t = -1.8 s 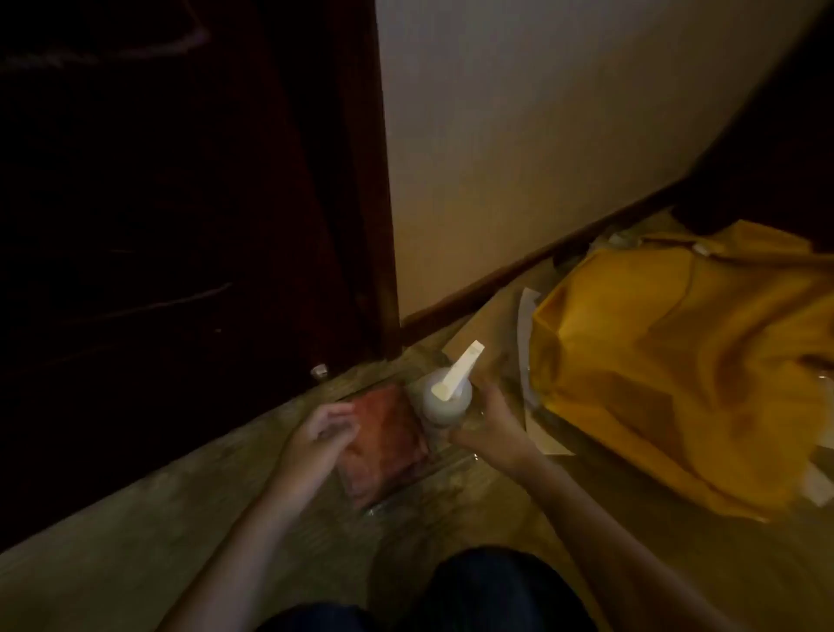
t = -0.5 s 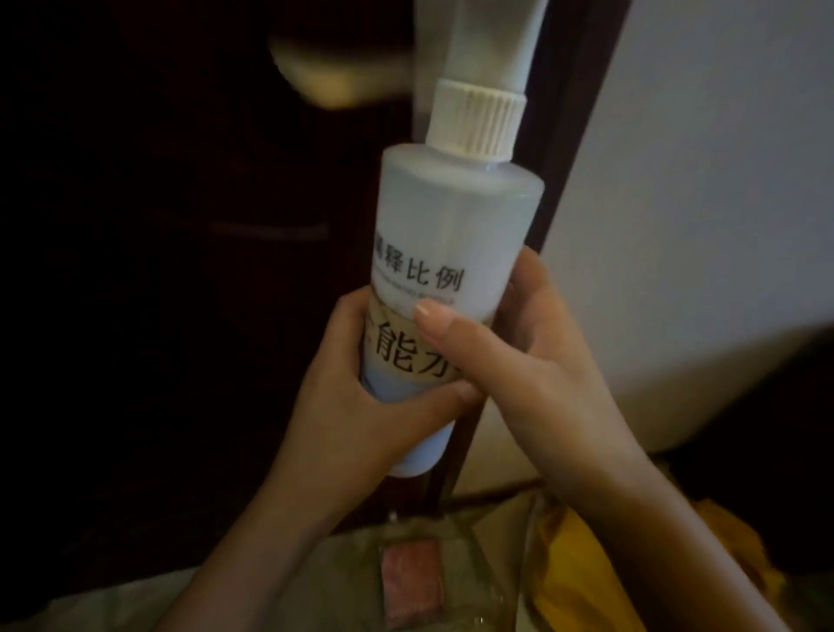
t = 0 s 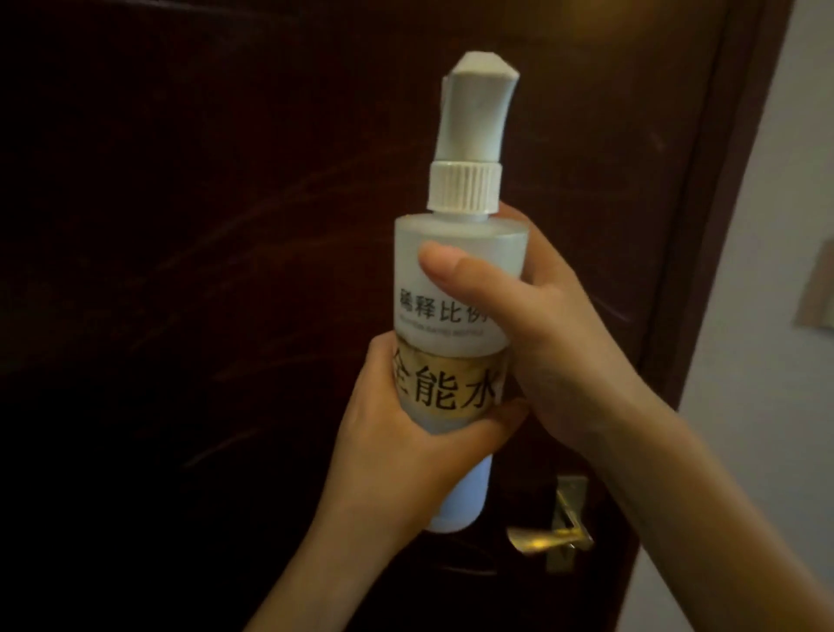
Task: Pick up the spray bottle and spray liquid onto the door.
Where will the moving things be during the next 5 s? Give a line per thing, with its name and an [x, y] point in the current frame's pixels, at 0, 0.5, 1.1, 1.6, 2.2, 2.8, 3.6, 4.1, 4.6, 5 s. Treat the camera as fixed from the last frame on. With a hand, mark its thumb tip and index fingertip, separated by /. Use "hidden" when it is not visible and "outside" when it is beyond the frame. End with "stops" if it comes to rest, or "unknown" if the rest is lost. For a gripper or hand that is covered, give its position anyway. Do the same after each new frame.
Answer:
white spray bottle: [456, 319] outside outside hidden hidden hidden [615, 488] [382, 486] [32, 477] outside
left hand: [531, 426]/[455, 318] [136, 230]/[21, 95] [7, 109]/outside outside unknown
right hand: [431, 272]/[442, 201] outside unknown

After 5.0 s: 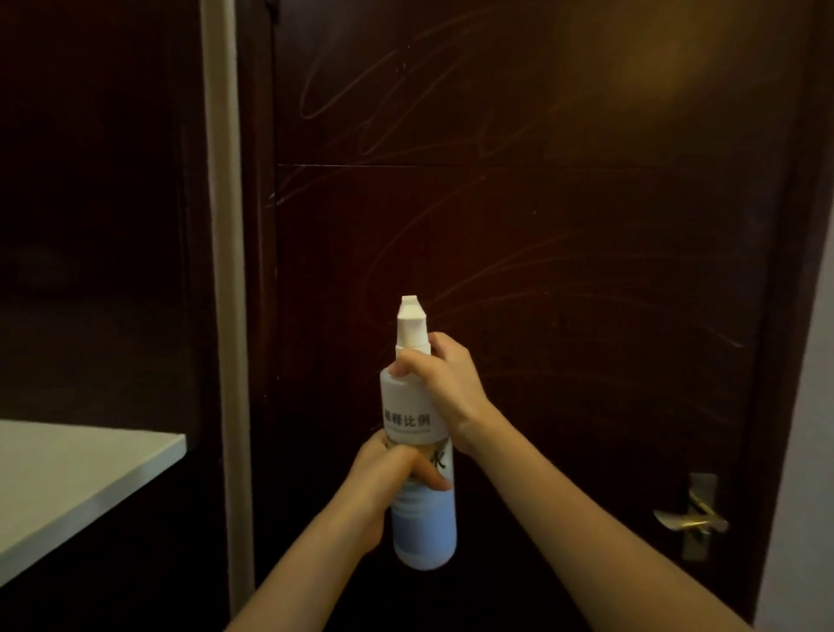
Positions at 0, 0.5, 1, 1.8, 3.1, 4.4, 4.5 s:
white spray bottle: [417, 434] [324, 431] [364, 477] outside outside outside outside
left hand: [447, 486]/[437, 444] [357, 485]/[354, 450] [394, 537]/[389, 473] outside outside outside outside
right hand: [385, 367]/[394, 352] [288, 353]/[311, 325] [331, 396]/[345, 372] [461, 612]/[461, 587] outside outside outside

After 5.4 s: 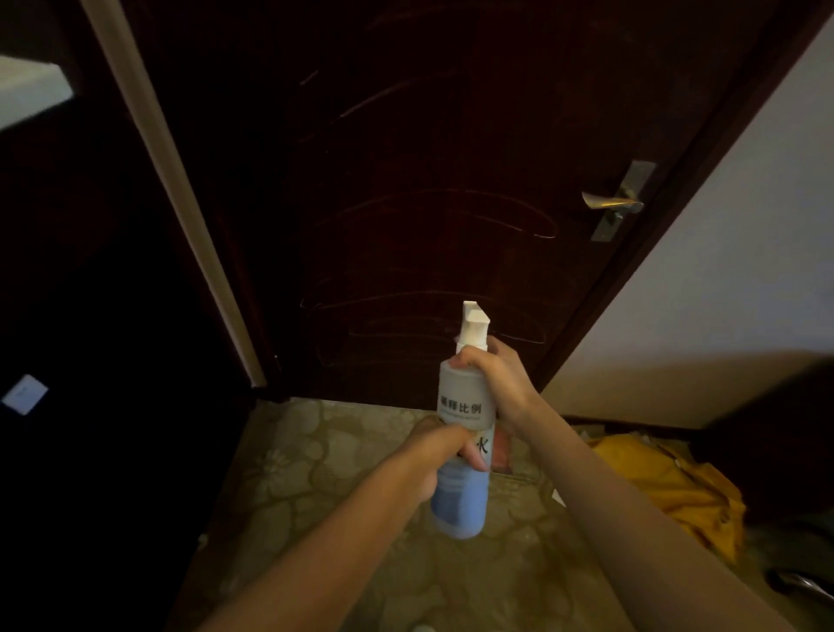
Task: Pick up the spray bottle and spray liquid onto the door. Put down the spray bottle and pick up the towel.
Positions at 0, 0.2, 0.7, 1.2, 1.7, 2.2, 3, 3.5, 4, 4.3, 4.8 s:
white spray bottle: [465, 424] [447, 420] [353, 431] [290, 465] [304, 489] [365, 491] [540, 429] [603, 372] [542, 421] [524, 437] [538, 435]
left hand: [488, 466]/[483, 439] [468, 460]/[463, 435] [382, 473]/[378, 440] [315, 515]/[323, 471] [324, 538]/[332, 497] [385, 540]/[387, 511] [544, 473]/[534, 438] [591, 408]/[593, 385] [491, 419]/[497, 415] [487, 436]/[494, 434] [534, 444]/[539, 436]
right hand: [445, 359]/[451, 348] [425, 356]/[432, 344] [317, 371]/[328, 362] [252, 402]/[265, 390] [261, 426]/[275, 413] [339, 426]/[351, 408] [541, 378]/[563, 363] [603, 352]/[619, 341] [539, 410]/[546, 402] [523, 431]/[527, 429] [535, 427]/[538, 425]

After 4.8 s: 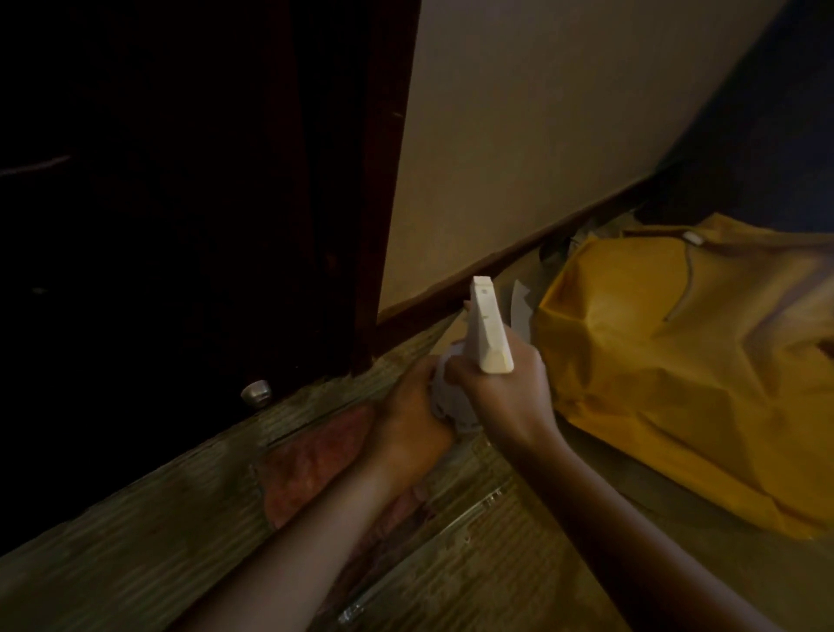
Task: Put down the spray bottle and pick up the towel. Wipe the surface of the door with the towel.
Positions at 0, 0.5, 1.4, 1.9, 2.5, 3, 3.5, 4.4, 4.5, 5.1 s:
white spray bottle: [467, 378] [474, 395] [481, 404] [481, 404] [481, 404] hidden hidden hidden hidden hidden
folded pink towel: [332, 476] [332, 476] [333, 504] [332, 506] hidden hidden hidden hidden hidden hidden
left hand: [462, 407]/[468, 372] [389, 433]/[401, 389] [300, 488]/[283, 458] [285, 470]/[301, 453] unknown
right hand: [444, 358]/[455, 345] [460, 379]/[497, 320] [361, 470]/[387, 457] [339, 476]/[351, 459] unknown

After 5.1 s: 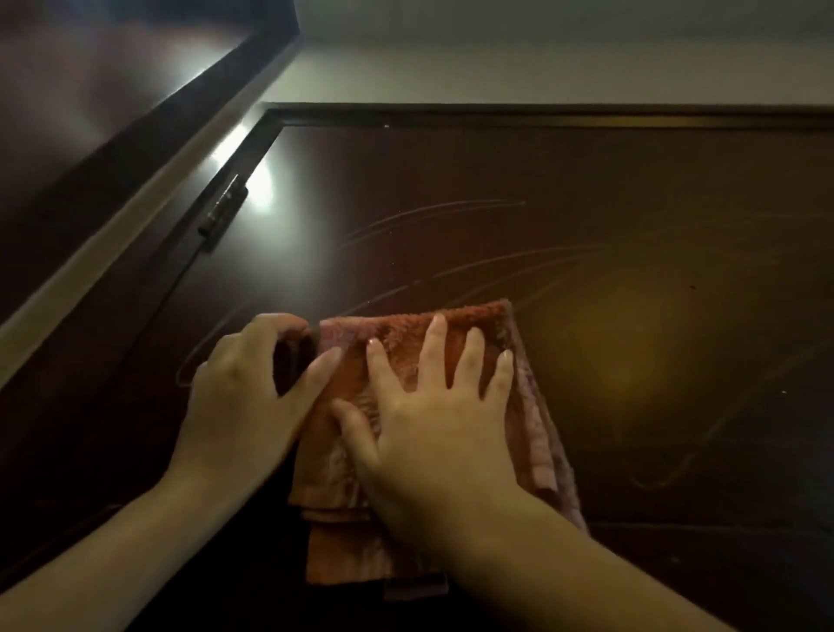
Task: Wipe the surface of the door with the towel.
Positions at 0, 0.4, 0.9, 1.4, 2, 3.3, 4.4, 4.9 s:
folded pink towel: [427, 440] [448, 339] [501, 284] [399, 311] [536, 229] [315, 333] [287, 431] [285, 422]
left hand: [344, 357]/[311, 332] [313, 404]/[316, 347] [307, 405]/[320, 359] [320, 381]/[321, 349] [317, 381]/[326, 360] [344, 241]/[347, 229] [364, 413]/[365, 345] unknown
right hand: [331, 400]/[355, 316] [384, 298]/[390, 254] [444, 258]/[448, 228] [316, 299]/[323, 253] [473, 206]/[494, 190] [354, 263]/[328, 231] [405, 289]/[415, 246] [408, 292]/[416, 248]

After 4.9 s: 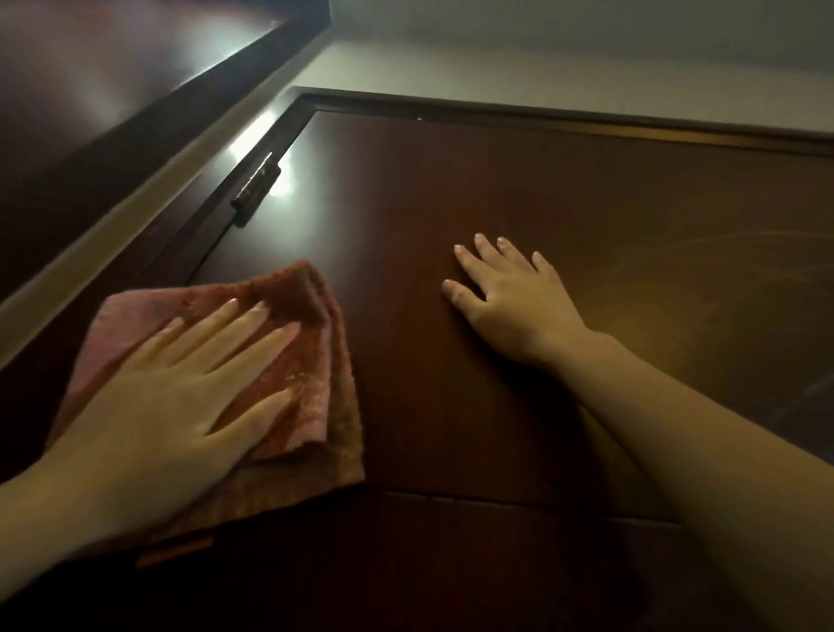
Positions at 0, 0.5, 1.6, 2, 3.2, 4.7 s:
folded pink towel: [322, 397] [320, 388] [537, 330] [510, 374] [606, 296] [747, 421]
right hand: [445, 279]/[452, 237] [446, 279]/[452, 237] [480, 293]/[495, 242] [446, 324]/[451, 289] [562, 275]/[551, 237] [682, 405]/[663, 321]

